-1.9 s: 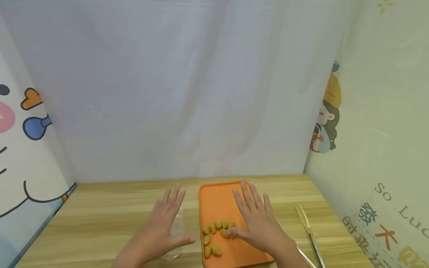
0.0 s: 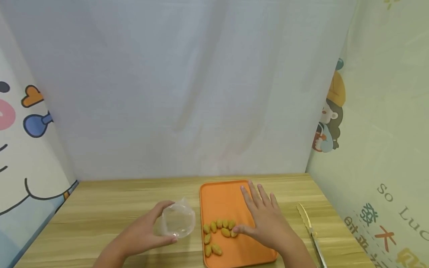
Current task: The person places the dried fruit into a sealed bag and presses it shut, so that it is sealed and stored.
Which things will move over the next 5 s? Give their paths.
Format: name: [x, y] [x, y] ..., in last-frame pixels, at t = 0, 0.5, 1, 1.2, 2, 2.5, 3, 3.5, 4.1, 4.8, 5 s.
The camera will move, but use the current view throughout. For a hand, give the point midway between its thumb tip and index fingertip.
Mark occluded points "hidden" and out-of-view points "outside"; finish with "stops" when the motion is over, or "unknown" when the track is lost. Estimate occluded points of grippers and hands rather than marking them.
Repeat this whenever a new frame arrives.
clear plastic container: [178, 221] [179, 221] [183, 233] [182, 233] [183, 235] [183, 235] [183, 235] [184, 234] [186, 237] stops
yellow-tipped metal tongs: [311, 235] [311, 235] [311, 235] [311, 235] [311, 235] [315, 251] [316, 243] [322, 232] [300, 209] [281, 219] [281, 221]
left hand: [176, 215] [176, 215] [181, 227] [181, 226] [181, 228] [180, 230] [180, 229] [181, 227] [182, 232] stops

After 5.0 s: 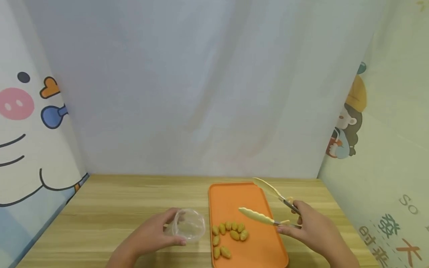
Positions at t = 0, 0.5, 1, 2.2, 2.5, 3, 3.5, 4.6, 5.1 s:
yellow-tipped metal tongs: [279, 211] [281, 222] [281, 228] [279, 242] [279, 243] [277, 244] [277, 244] [277, 239] [276, 237]
yellow dried fruit: [244, 234] [244, 234] [244, 234] [244, 234] [244, 234] [244, 235] [244, 235] [242, 228] [240, 226]
right hand: [278, 216] [279, 227] [279, 230] [278, 243] [277, 244] [276, 244] [276, 244] [276, 239] [276, 238]

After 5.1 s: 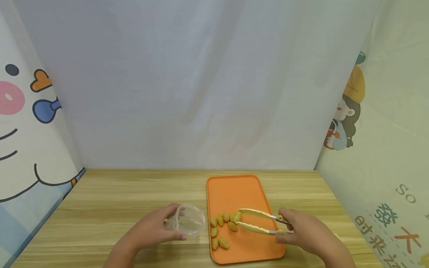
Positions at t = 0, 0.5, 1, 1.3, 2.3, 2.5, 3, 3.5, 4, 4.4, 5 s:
yellow-tipped metal tongs: [271, 224] [268, 223] [262, 223] [259, 223] [247, 223] [244, 224] [238, 226] [237, 228] [237, 228] [243, 222] [258, 214]
yellow dried fruit: [237, 217] [234, 215] [228, 215] [225, 214] [212, 215] [208, 217] [203, 221] [202, 222] [192, 228] [185, 223] [185, 223]
right hand: [273, 228] [271, 227] [264, 227] [260, 226] [250, 227] [248, 228] [242, 229] [240, 228] [239, 229] [245, 226] [257, 218]

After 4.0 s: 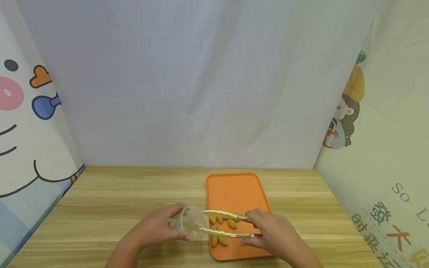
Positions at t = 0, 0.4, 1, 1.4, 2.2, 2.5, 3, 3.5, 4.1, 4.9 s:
yellow-tipped metal tongs: [237, 226] [243, 220] [258, 212] [265, 210] [271, 215] [272, 217] [270, 222] stops
yellow dried fruit: [192, 226] [185, 221] stops
right hand: [239, 227] [245, 224] [257, 217] [267, 217] [273, 221] [274, 221] [271, 225] [268, 225] stops

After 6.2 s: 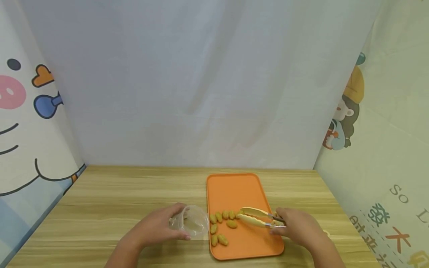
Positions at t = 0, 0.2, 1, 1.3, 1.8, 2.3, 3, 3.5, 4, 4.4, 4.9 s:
yellow-tipped metal tongs: [268, 220] [268, 220] [269, 219] [269, 219] [268, 218] [265, 217] [258, 217] [250, 220] [244, 224] [239, 227] [239, 227]
yellow dried fruit: [240, 213] [240, 212] [240, 211] [240, 210] [239, 209] [234, 208] [224, 209] [215, 213] [208, 219] [204, 223] [191, 225]
right hand: [269, 225] [269, 225] [270, 224] [270, 223] [269, 223] [268, 223] [261, 224] [252, 225] [247, 226] [243, 229] [241, 228]

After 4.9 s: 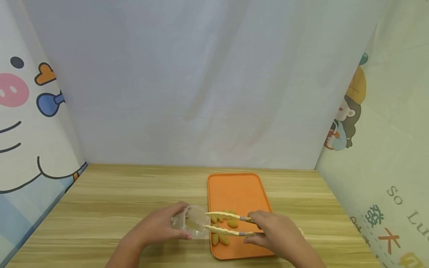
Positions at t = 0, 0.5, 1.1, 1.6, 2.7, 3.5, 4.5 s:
yellow-tipped metal tongs: [239, 226] [254, 216] [264, 212] [267, 215] [265, 219] stops
right hand: [242, 226] [255, 221] [268, 219] [271, 222] [265, 224] [261, 224] [261, 225]

